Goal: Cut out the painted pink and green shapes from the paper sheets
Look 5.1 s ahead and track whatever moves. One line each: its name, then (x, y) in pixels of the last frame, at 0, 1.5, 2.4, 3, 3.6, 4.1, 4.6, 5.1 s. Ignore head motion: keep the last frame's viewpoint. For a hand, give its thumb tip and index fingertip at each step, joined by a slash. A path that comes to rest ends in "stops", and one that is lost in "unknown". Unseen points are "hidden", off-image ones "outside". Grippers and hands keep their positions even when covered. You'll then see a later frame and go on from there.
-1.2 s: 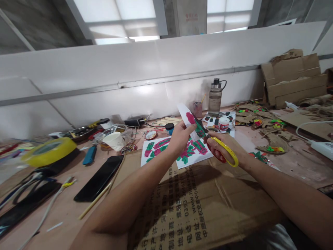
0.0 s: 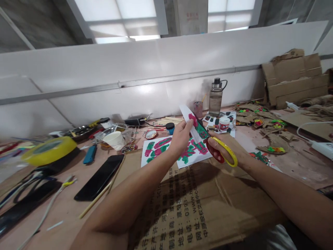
paper strip with pink and green shape: (193, 123) (194, 123) (197, 126) (197, 126) (196, 125) (197, 126) (198, 127) (199, 127)
left hand: (196, 118)/(195, 126) (198, 119)/(195, 127) (202, 122)/(199, 130) (202, 122)/(199, 129) (202, 121)/(198, 127) (200, 122)/(197, 126) (203, 125)/(200, 128) (204, 125)/(200, 128)

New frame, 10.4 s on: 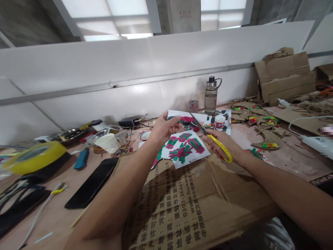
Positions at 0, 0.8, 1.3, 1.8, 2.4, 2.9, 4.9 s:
left hand: (185, 118)/(176, 117) (191, 122)/(186, 123) (191, 122)/(186, 123) (189, 119)/(182, 122) (186, 116)/(180, 119) (186, 116)/(181, 119) (183, 112)/(176, 121)

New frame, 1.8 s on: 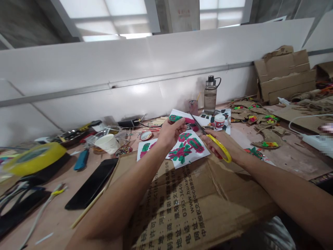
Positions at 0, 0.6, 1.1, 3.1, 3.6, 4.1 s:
left hand: (188, 119)/(181, 122) (185, 116)/(180, 119) (186, 115)/(180, 119) (182, 111)/(175, 121) stops

